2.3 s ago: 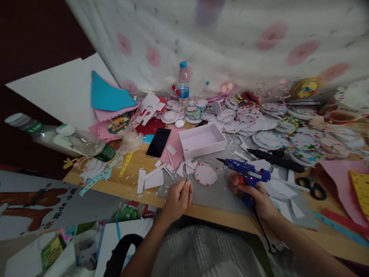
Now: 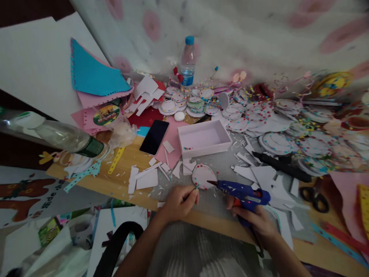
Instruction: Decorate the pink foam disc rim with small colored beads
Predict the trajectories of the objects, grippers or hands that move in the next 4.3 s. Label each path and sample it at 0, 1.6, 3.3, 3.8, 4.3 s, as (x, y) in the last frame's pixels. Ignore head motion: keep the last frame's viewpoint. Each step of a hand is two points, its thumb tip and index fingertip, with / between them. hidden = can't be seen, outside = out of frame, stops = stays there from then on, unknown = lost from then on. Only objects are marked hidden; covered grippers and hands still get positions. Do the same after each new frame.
blue hot glue gun: (247, 196) (240, 199) (235, 198) hidden hidden
teal tweezers: (197, 187) (197, 187) (197, 186) (196, 189) (192, 210)

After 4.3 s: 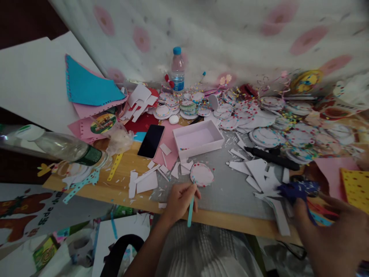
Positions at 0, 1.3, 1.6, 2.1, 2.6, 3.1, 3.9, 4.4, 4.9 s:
teal tweezers: (191, 205) (227, 213) (226, 213) (226, 212) (227, 212) (228, 210) (232, 204) (235, 204) (233, 202)
left hand: (197, 183)/(200, 199) (200, 181)/(199, 186) stops

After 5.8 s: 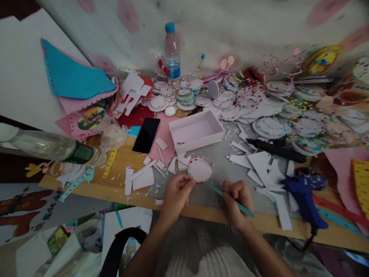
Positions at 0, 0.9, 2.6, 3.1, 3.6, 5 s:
teal tweezers: (232, 201) (232, 200) (238, 205) (275, 212) (241, 196) (233, 190)
pink foam disc with beaded rim: (199, 169) (200, 170) (199, 171) (237, 182) (204, 179) (201, 182)
left hand: (196, 179)/(193, 183) (197, 179)/(194, 184) (192, 177)/(191, 180) (190, 156)/(187, 167) (194, 187)/(193, 175) (193, 184)/(199, 179)
right hand: (225, 191)/(234, 200) (225, 191)/(235, 198) (236, 198)/(245, 208) (260, 195)/(274, 207) (232, 186)/(244, 195) (222, 175)/(226, 180)

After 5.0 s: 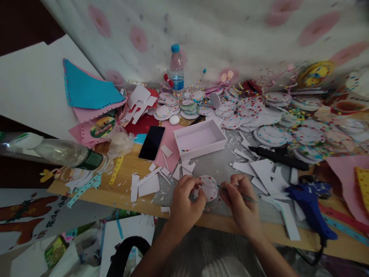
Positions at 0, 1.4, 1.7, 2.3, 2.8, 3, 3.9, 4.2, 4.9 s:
teal tweezers: (239, 196) (237, 207) (235, 212) (226, 158) (227, 175) (227, 175) (233, 162) (231, 160) (206, 155)
shallow white bead box: (199, 139) (199, 139) (199, 139) (200, 140) (209, 148) stops
left hand: (199, 190)/(205, 186) (199, 190)/(203, 194) (186, 189)/(191, 189) (126, 192)/(122, 191) (187, 174)/(191, 156) (186, 170)/(189, 152) (184, 168)/(188, 152) stops
right hand: (228, 182)/(232, 187) (233, 200)/(237, 197) (233, 204)/(237, 205) (216, 153)/(211, 148) (219, 171)/(213, 165) (217, 169)/(212, 164) (221, 159)/(221, 153) (220, 160)/(221, 158) (200, 154)/(204, 155)

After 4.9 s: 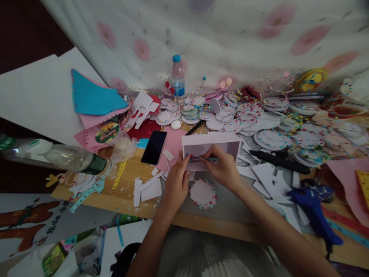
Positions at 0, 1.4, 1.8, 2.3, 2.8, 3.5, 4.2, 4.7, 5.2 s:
teal tweezers: (208, 159) (211, 161) (206, 161) (217, 161) (252, 208) (246, 214) (250, 213) (261, 210) (219, 219)
pink foam disc with beaded rim: (203, 194) (203, 194) (203, 194) (203, 194) (203, 194) (203, 194) (203, 194) (207, 192) (210, 190)
left hand: (187, 171)/(190, 156) (186, 170)/(190, 155) (186, 170)/(191, 155) (186, 168)/(190, 153) (198, 192)/(202, 186) (205, 207)/(212, 208) (200, 202)/(206, 204) (200, 196)/(203, 198) (211, 203)/(216, 224)
right hand: (202, 158)/(206, 159) (209, 162)/(210, 164) (210, 162)/(210, 166) (212, 160)/(217, 164) (231, 203)/(249, 213) (237, 213)/(255, 219) (238, 211)/(258, 218) (250, 206)/(269, 216) (229, 224)/(221, 231)

